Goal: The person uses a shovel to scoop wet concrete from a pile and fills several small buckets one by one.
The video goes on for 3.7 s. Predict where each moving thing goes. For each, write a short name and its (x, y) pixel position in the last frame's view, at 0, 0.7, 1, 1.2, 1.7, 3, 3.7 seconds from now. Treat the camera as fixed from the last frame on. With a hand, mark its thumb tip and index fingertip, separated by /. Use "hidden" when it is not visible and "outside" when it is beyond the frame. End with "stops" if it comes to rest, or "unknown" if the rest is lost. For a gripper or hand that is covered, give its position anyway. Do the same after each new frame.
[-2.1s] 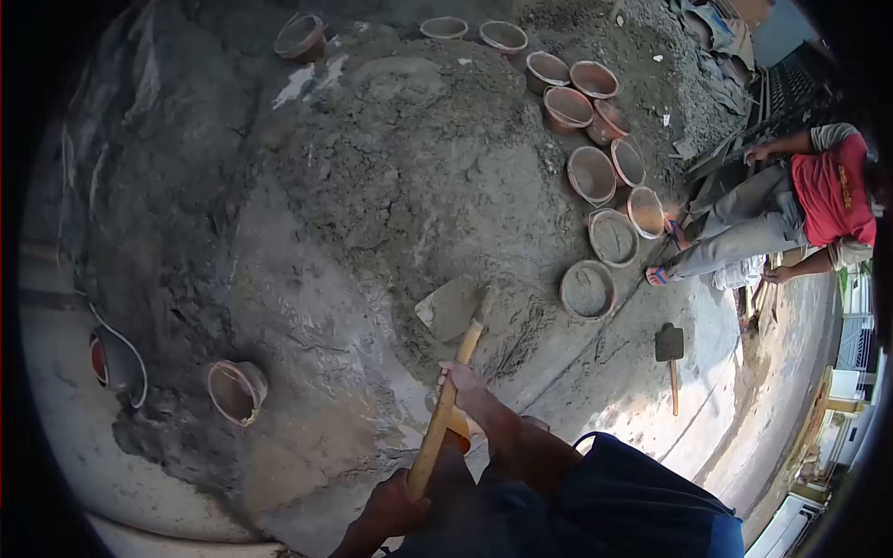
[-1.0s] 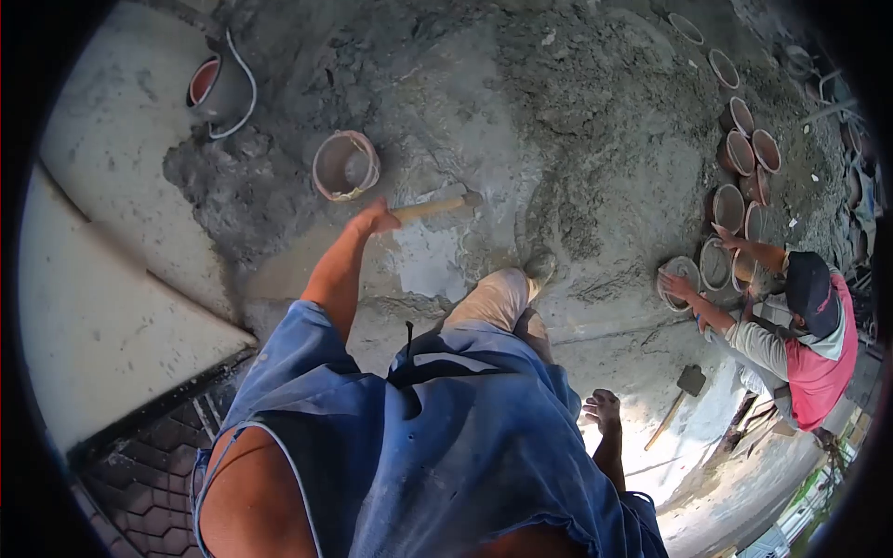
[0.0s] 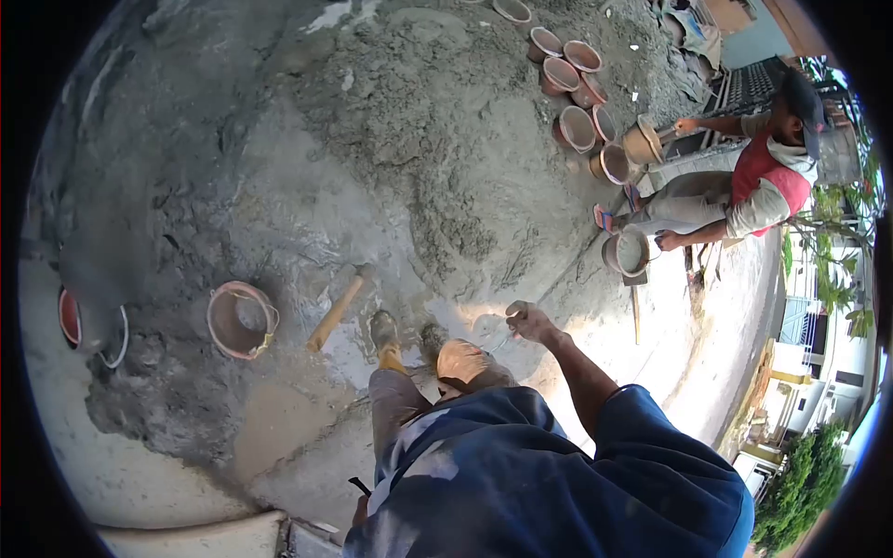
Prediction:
left hand: (377, 494)/(375, 494) (295, 364)/(296, 362) (389, 286)/(383, 278) (447, 247)/(441, 240) (545, 331)/(540, 325) (449, 338)/(449, 335) (407, 337)/(409, 326)
right hand: (508, 322)/(507, 315) (556, 435)/(554, 434) (488, 450)/(486, 449) (424, 452)/(420, 448) (411, 425)/(397, 410) (565, 429)/(558, 424) (565, 395)/(558, 394)

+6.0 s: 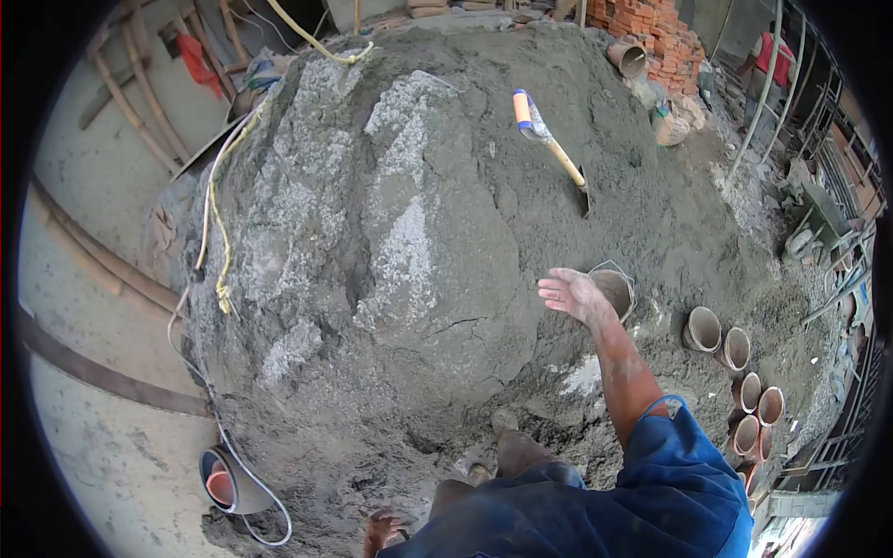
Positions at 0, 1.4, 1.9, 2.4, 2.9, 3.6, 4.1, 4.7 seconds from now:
shovel with orange D-grip: (564, 159) (615, 233) (635, 536) outside outside outside outside outside
left hand: (382, 513)/(390, 510) (381, 526)/(385, 520) outside (421, 513)/(423, 512) (585, 552)/(583, 549) (609, 548)/(604, 545) outside outside
right hand: (560, 270)/(551, 274) (603, 244)/(610, 248) outside outside outside outside outside unknown

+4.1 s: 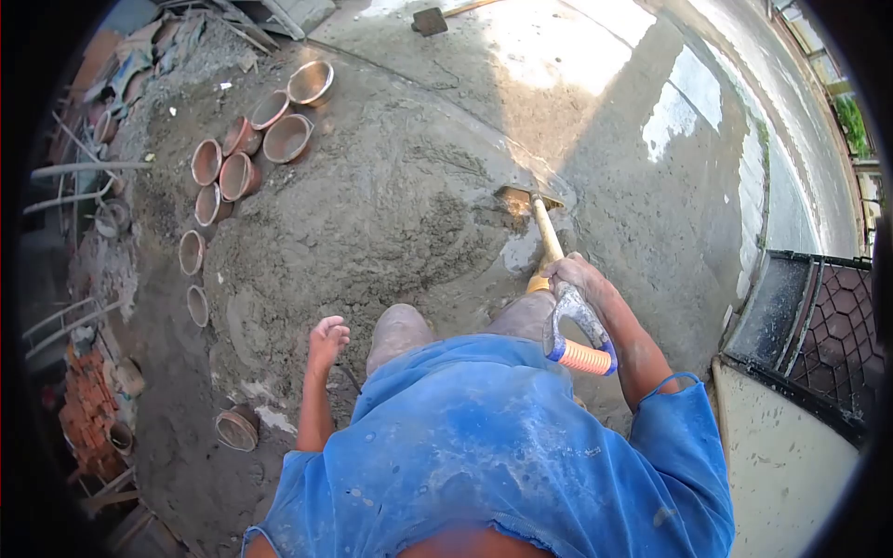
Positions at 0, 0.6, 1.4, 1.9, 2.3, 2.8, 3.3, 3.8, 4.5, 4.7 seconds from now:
shovel with orange D-grip: (550, 237) (590, 134) (591, 128) (648, 126) (669, 167) (665, 174) (669, 206) (592, 209) (555, 186) (534, 187)
left hand: (337, 329)/(341, 320) (563, 183)/(572, 185) (592, 128)/(598, 134) (689, 150)/(680, 143) (720, 167)/(704, 161) (780, 189)/(764, 173) (790, 214)/(784, 200) (712, 230)/(712, 212) (673, 185)/(667, 175) (650, 191)/(645, 182)
right hand: (545, 273)/(549, 277) (582, 143)/(586, 163) (686, 95)/(687, 99) (596, 58)/(595, 61) (632, 162)/(634, 161) (642, 186)/(642, 180) (654, 222)/(650, 217) (570, 223)/(570, 218) (532, 203)/(531, 201) (507, 202)/(505, 198)

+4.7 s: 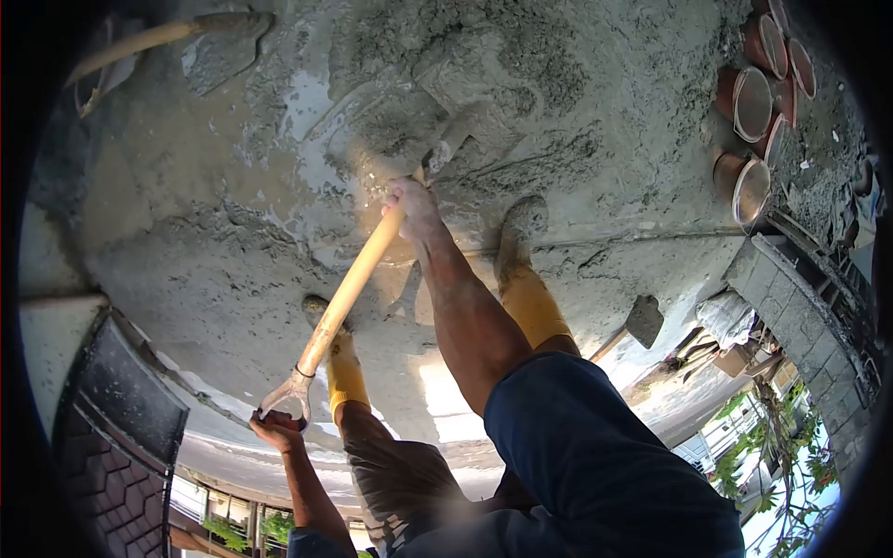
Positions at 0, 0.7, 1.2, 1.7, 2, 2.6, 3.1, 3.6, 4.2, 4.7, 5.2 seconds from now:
shovel with orange D-grip: (374, 247) (746, 239) (768, 247) (619, 322) (382, 404) (394, 331) (480, 287) (645, 311) (772, 293) (699, 312) (425, 406)
left hand: (251, 416)/(267, 417) (626, 352)/(628, 354) (639, 362)/(655, 376) (393, 388)/(415, 405) (301, 514)/(317, 523) (310, 493)/(333, 502) (358, 468)/(380, 472) (411, 472)/(389, 461) (721, 379)/(723, 381) (566, 382)/(579, 395) (290, 505)/(310, 518)
right hand: (391, 181)/(400, 185) (741, 180)/(740, 185) (777, 186)/(776, 190) (679, 257)/(674, 263) (382, 350)/(391, 356) (398, 250)/(408, 254) (483, 231)/(491, 234) (696, 270)/(696, 275) (762, 245)/(757, 246) (716, 262)/(718, 263) (440, 350)/(446, 363)

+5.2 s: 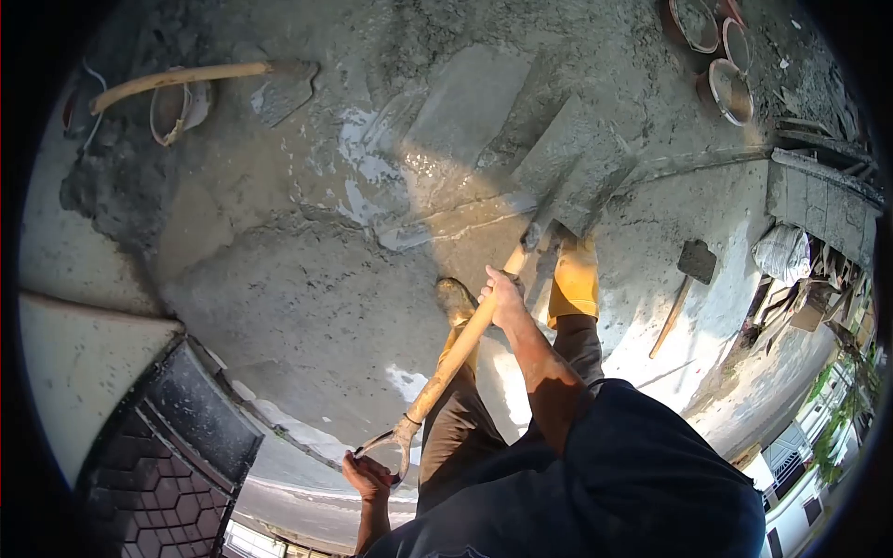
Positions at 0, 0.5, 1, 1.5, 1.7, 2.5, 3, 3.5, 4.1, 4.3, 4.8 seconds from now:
shovel with orange D-grip: (481, 318) (482, 273) (553, 192) (708, 150) (764, 120) (765, 124) (714, 169) (475, 355) (613, 202) (615, 220) (723, 214)
left hand: (344, 453)/(365, 469) (368, 435)/(393, 448) (442, 347)/(463, 355) (581, 285)/(607, 298) (717, 187)/(729, 204) (714, 211)/(733, 224) (564, 266)/(588, 282) (372, 514)/(403, 525) (547, 336)/(561, 342) (530, 385)/(545, 387) (617, 351)/(619, 352)
right hand: (489, 266)/(496, 278) (482, 221)/(491, 226) (549, 150)/(557, 154) (705, 116)/(707, 120) (748, 100)/(749, 103) (760, 88)/(764, 92) (729, 131)/(728, 133) (465, 315)/(473, 322) (600, 160)/(609, 163) (610, 178)/(618, 181) (723, 173)/(728, 180)

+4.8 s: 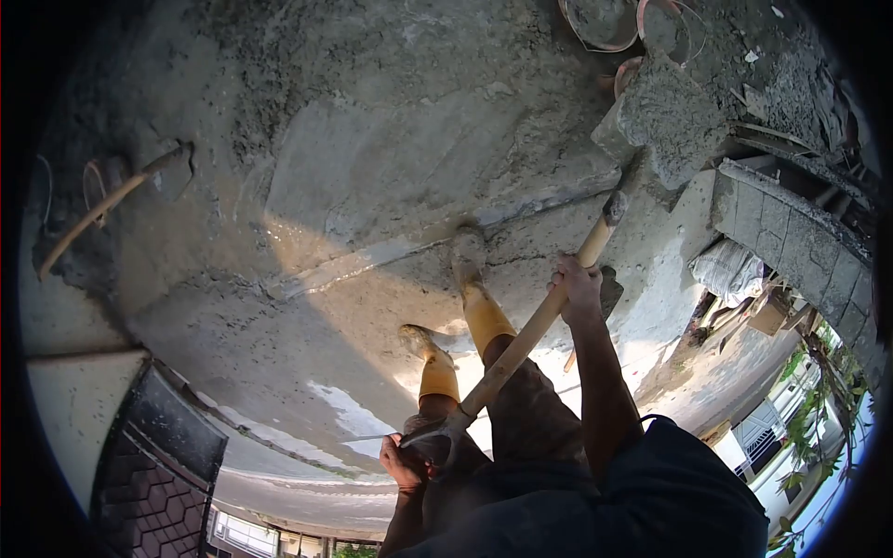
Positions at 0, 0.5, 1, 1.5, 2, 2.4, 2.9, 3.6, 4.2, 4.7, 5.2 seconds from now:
shovel with orange D-grip: (550, 310) (580, 287) (433, 358) (473, 299) (429, 276) (486, 260) (630, 187) (510, 257) (333, 376) (314, 200) (383, 174)
left hand: (392, 441)/(401, 438) (398, 396)/(417, 405) (299, 466)/(315, 471) (386, 442)/(405, 448) (343, 417)/(360, 423) (356, 438)/(375, 444) (461, 314)/(480, 322) (327, 410)/(344, 407) (296, 513)/(314, 519) (257, 365)/(270, 374) (324, 412)/(343, 414)
right hand: (562, 255)/(569, 263) (605, 225)/(615, 230) (444, 311)/(450, 319) (470, 256)/(478, 257) (423, 234)/(432, 236) (484, 199)/(494, 204) (640, 133)/(644, 139) (518, 200)/(529, 208) (314, 354)/(324, 355) (331, 142)/(340, 149) (370, 118)/(379, 120)

